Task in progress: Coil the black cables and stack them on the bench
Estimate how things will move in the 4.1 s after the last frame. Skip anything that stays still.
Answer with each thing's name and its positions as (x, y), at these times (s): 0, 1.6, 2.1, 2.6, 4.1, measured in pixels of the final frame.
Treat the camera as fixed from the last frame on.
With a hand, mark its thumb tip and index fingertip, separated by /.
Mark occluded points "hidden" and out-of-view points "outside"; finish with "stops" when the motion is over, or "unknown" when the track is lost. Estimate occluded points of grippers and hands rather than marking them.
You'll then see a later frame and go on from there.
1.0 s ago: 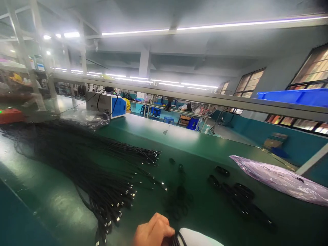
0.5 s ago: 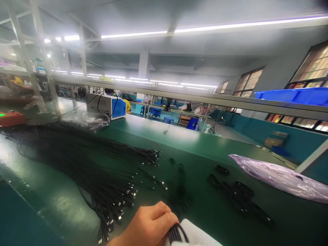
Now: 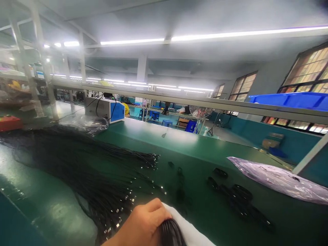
black cable: (172, 233) (183, 211) (189, 217) (172, 221) (173, 211)
left hand: (160, 224)/(173, 227) (172, 208)/(168, 214) unknown
right hand: (165, 228)/(159, 221) (173, 210)/(177, 204) (180, 238)/(180, 221) (167, 235)/(166, 200) (172, 220)/(165, 202)

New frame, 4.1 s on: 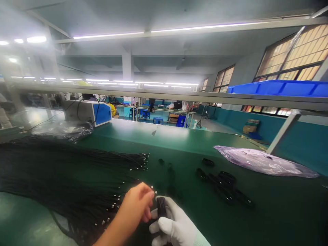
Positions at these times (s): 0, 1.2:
black cable: (161, 210) (157, 215)
left hand: (159, 199)/(157, 200) (147, 209)/(158, 205)
right hand: (159, 221)/(154, 203) (158, 231)/(149, 210)

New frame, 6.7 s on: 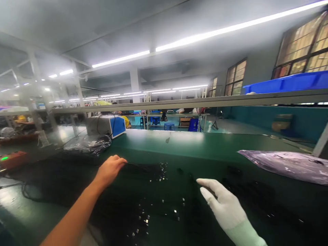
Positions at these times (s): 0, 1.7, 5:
black cable: (127, 164) outside (194, 231)
left hand: (124, 165)/(127, 165) (187, 242)/(181, 245) (180, 236)/outside
right hand: (202, 186)/(198, 181) (203, 241)/(185, 243) (190, 218)/(180, 213)

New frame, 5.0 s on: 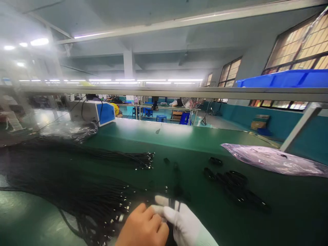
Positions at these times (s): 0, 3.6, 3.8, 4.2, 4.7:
black cable: (172, 215) (159, 241) (160, 235) (165, 234) (169, 220)
left hand: (159, 219)/(155, 233) (145, 229)/(164, 228) (147, 227)/(162, 226) (155, 213)/(158, 210) (158, 233)/(159, 225)

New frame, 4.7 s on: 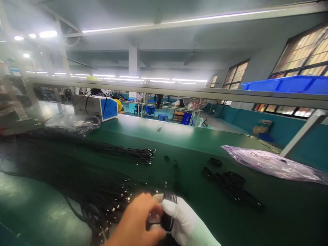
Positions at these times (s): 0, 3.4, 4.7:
black cable: (169, 210) (176, 209) (168, 204)
left hand: (158, 222)/(159, 214) (162, 214)/(164, 224) (165, 197)/(161, 199)

